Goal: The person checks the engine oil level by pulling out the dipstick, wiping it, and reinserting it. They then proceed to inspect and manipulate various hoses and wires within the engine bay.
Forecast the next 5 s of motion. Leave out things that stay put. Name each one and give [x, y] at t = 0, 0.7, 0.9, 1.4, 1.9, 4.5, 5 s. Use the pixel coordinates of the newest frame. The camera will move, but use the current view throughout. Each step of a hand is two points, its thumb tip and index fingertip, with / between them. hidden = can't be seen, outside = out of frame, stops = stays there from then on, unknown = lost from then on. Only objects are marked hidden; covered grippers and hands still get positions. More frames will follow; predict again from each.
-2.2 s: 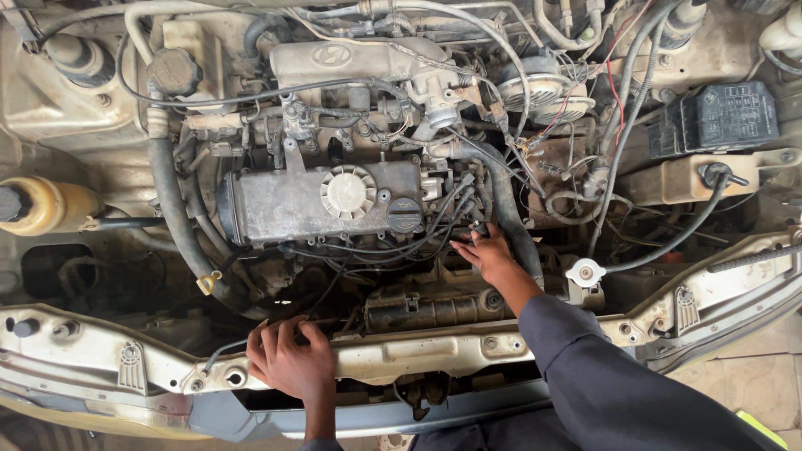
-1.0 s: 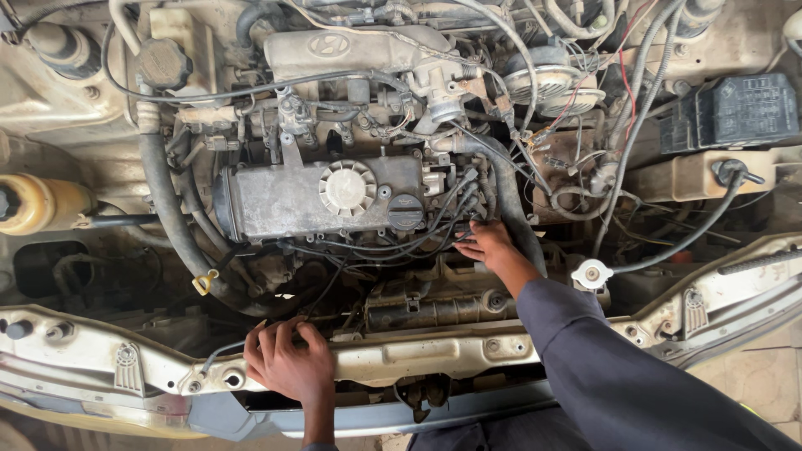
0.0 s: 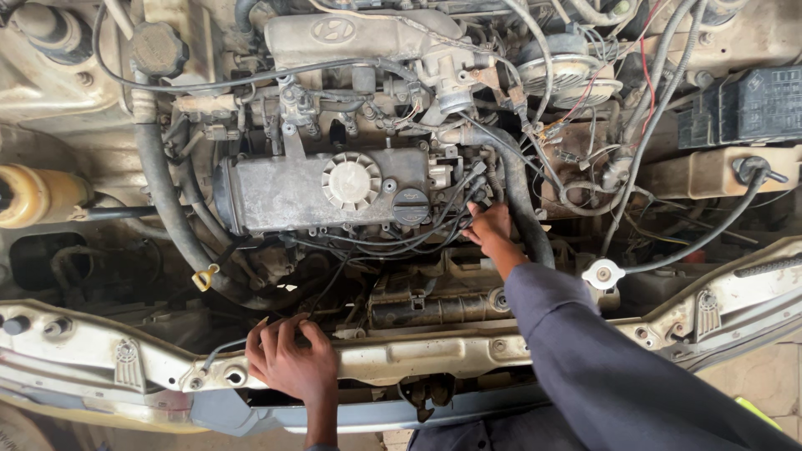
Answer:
T-handle socket wrench: hidden hidden hidden hidden hidden outside [552, 169]
left hand: [301, 323]/[304, 318] [307, 328]/[307, 323] [306, 326]/[303, 322] [308, 317]/[306, 314] [300, 312]/[299, 309] [343, 260]/[327, 236] [328, 272]/[311, 252]
right hand: [467, 201]/[473, 214] [468, 204]/[468, 210] [476, 200]/[469, 211] [479, 188]/[467, 203] [476, 187]/[468, 198] outside [561, 209]/[583, 179]

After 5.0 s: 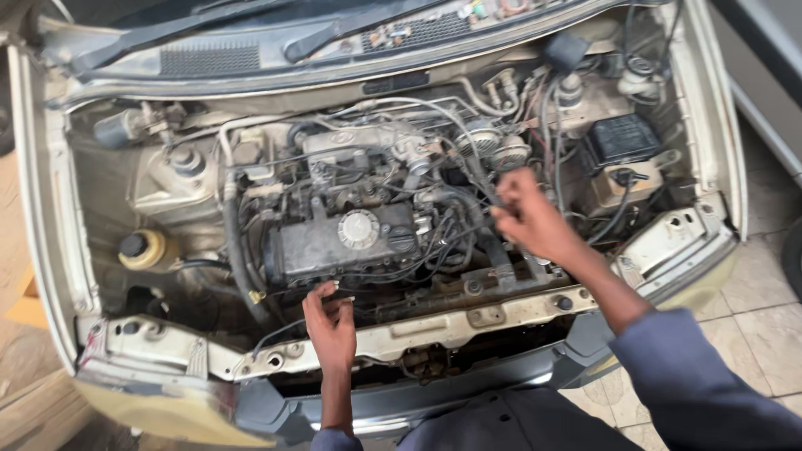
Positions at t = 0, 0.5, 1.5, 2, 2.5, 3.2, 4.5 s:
T-handle socket wrench: [486, 190] [433, 225] [417, 231] [390, 254] [413, 248] [418, 249] [430, 248]
left hand: [345, 303]/[332, 287] [341, 324]/[324, 312] [346, 317]/[329, 303] [374, 280]/[343, 242] [410, 248]/[396, 247] [414, 247]/[398, 245] [436, 254]/[421, 245]
right hand: [502, 217]/[506, 192] [441, 238]/[438, 218] [432, 246]/[426, 230] [415, 261]/[398, 244] [428, 257]/[421, 245] [434, 253]/[434, 248] [431, 259]/[435, 241]

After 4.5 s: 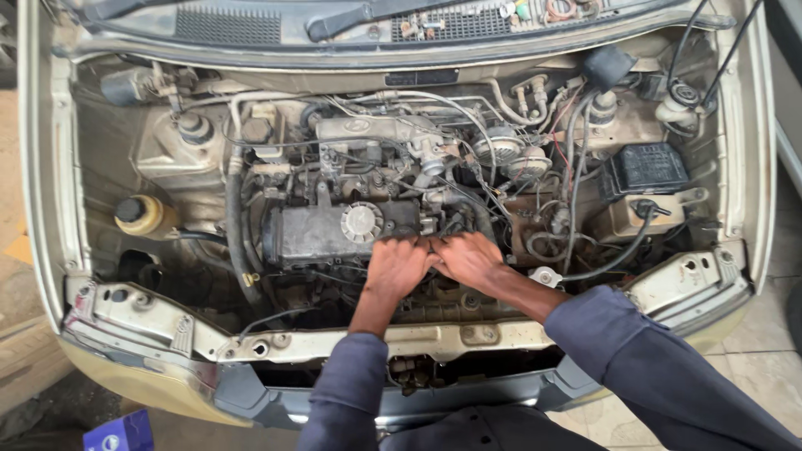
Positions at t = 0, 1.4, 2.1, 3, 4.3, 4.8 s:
T-handle socket wrench: [432, 251] [434, 243] [403, 260] [415, 235] [417, 239] [433, 240]
left hand: [437, 257]/[423, 246] [445, 251]/[425, 245] [410, 259]/[408, 272] [435, 249]/[394, 208] [411, 247]/[403, 221] [441, 272]/[426, 277]
right hand: [432, 261]/[438, 244] [437, 261]/[438, 237] [413, 269]/[405, 255] [432, 283]/[426, 230] [461, 237]/[422, 227] [422, 244]/[438, 218]

